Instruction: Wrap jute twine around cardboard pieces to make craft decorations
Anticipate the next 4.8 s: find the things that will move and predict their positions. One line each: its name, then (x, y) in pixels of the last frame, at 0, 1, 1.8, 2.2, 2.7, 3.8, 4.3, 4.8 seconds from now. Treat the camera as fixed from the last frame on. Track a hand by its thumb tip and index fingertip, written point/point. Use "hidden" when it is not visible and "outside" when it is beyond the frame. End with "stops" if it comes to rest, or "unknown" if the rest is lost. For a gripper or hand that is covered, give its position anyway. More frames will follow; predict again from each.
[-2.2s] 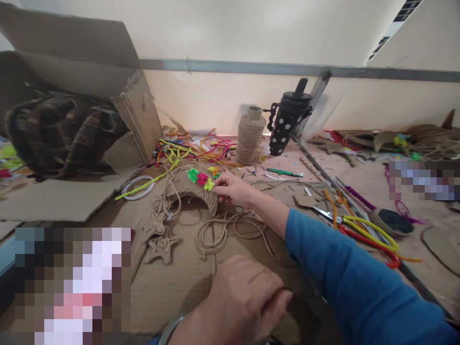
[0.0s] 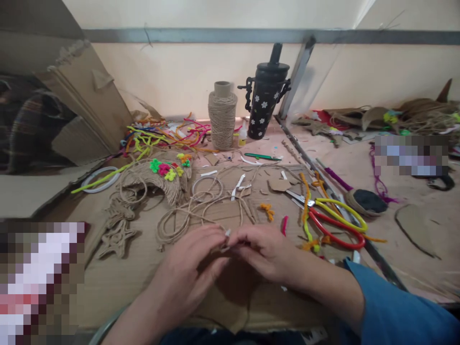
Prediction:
white paper strip: (236, 189) (236, 189) (236, 192) (236, 192) (238, 194) (267, 190) (287, 208) (342, 270)
left hand: (221, 257)/(226, 242) (222, 258)/(222, 265) (224, 267)/(225, 270) (223, 268)/(226, 272) (223, 268)/(225, 272) (223, 267)/(224, 270) (223, 265)/(224, 269) (224, 271)/(226, 272)
right hand: (236, 246)/(226, 254) (331, 193)/(310, 186) (244, 188)/(240, 184) (244, 191)/(239, 186) (245, 189)/(246, 191) (277, 189)/(274, 192) (287, 202)/(280, 212) (336, 289)/(332, 309)

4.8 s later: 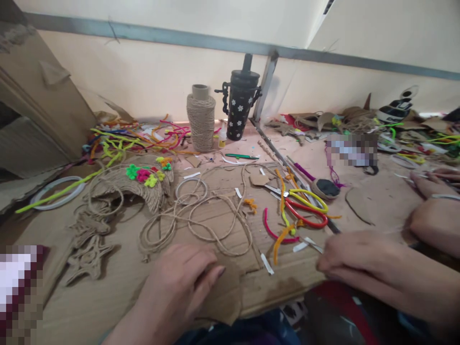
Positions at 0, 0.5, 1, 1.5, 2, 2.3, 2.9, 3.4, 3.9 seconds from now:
loose length of jute twine: (194, 220) (193, 222) (222, 221) (231, 222) (223, 221) (226, 211) (198, 239) (213, 235) (221, 228)
flat cut cardboard sheet: (230, 266) (230, 266) (230, 266) (230, 266) (230, 266) (230, 266) (229, 272) (233, 272) (231, 255)
left hand: (218, 266)/(219, 267) (213, 256)/(215, 258) (203, 249)/(211, 254) (203, 249)/(208, 254) (203, 248)/(207, 256) (202, 243)/(205, 253) (203, 242)/(206, 251) (205, 246)/(207, 254) (205, 249)/(209, 253)
right hand: (311, 261)/(310, 279) (225, 244)/(228, 243) (266, 182)/(266, 185) (300, 140)/(302, 137) (249, 193)/(244, 205) (280, 141)/(276, 150) (225, 239)/(215, 219) (232, 224)/(229, 214) (239, 209)/(240, 202)

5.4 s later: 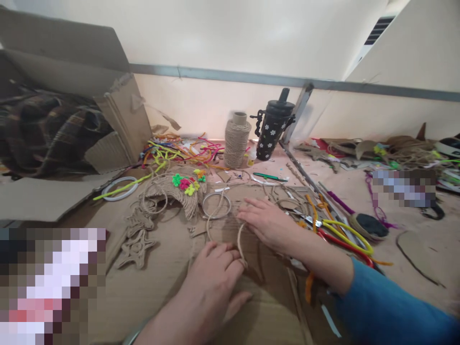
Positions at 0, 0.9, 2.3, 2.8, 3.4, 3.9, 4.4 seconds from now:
loose length of jute twine: (239, 235) (247, 233) (240, 222) (241, 223) (257, 217) (256, 248) (254, 213)
flat cut cardboard sheet: (259, 283) (249, 288) (253, 284) stops
left hand: (247, 297)/(248, 271) (250, 300)/(249, 265) (251, 304)/(250, 272) (240, 279)/(244, 280) (217, 239)/(218, 236) (254, 254)/(257, 239) (209, 227)/(208, 229)
right hand: (245, 221)/(235, 217) (261, 221)/(266, 232) (235, 199)/(235, 202) (249, 200)/(242, 200) (309, 198)/(306, 204) (272, 246)/(265, 250) (309, 195)/(302, 196)

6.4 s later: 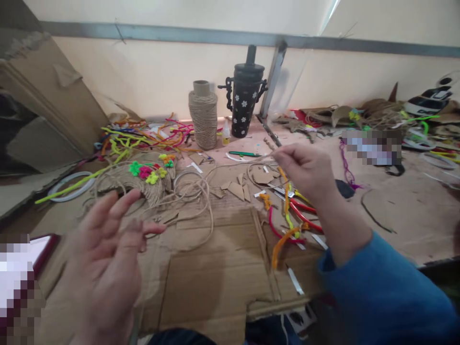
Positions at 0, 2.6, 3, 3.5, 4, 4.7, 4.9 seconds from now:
loose length of jute twine: (194, 199) (191, 210) (188, 214) (182, 214) (184, 217) (206, 209) (203, 211)
right hand: (274, 157)/(267, 164) (214, 263)/(209, 243) (216, 249)/(207, 246) (230, 238)/(230, 246) (213, 250)/(216, 252) (296, 146)/(291, 135) (243, 189)/(234, 186)

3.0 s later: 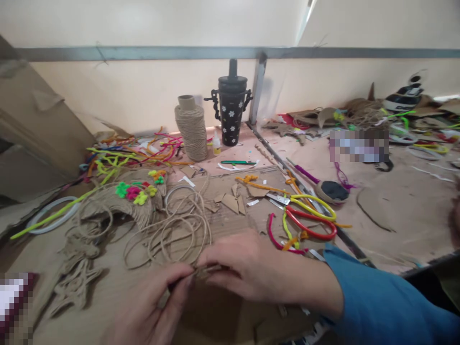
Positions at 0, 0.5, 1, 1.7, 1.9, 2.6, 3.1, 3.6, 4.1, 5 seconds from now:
loose length of jute twine: (176, 240) (169, 241) (173, 244) (197, 230) (193, 233) (190, 232) (188, 234) (190, 235) (189, 235) (192, 231)
left hand: (192, 274)/(192, 274) (197, 279)/(211, 282) (201, 288)/(210, 291) (168, 265)/(175, 260) (186, 271)/(196, 269) (184, 272)/(192, 273) (187, 272)/(194, 275) (188, 277)/(191, 298) (188, 287)/(190, 315) (186, 295)/(195, 302)
right hand: (209, 277)/(199, 274) (219, 269)/(220, 278) (204, 280)/(209, 281) (284, 154)/(278, 143) (234, 204)/(225, 201) (207, 255)/(201, 266) (209, 260)/(208, 271) (209, 260)/(211, 272) (210, 277)/(212, 292) (200, 283)/(204, 287)

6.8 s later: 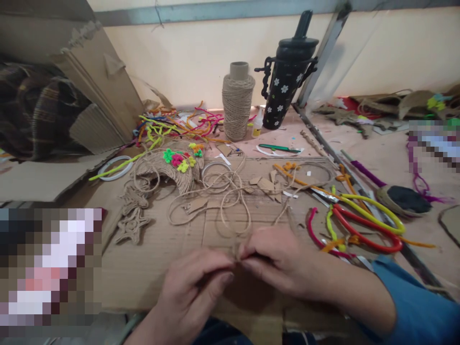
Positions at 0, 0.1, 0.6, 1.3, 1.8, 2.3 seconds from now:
loose length of jute twine: (230, 206) (232, 208) (246, 231) (248, 236) (246, 239) (247, 241)
small bent orange pipe cleaner piece: (290, 167) (290, 167) (290, 167) (291, 167) (306, 159) hidden
left hand: (225, 274)/(237, 270) (225, 271)/(235, 272) (216, 279)/(225, 291) (223, 277)/(225, 288) (227, 273)/(227, 286) (229, 284)/(228, 295)
right hand: (242, 256)/(240, 267) (241, 263)/(236, 271) (285, 191)/(278, 193) (303, 170)/(291, 165) (314, 160)/(304, 158) unknown

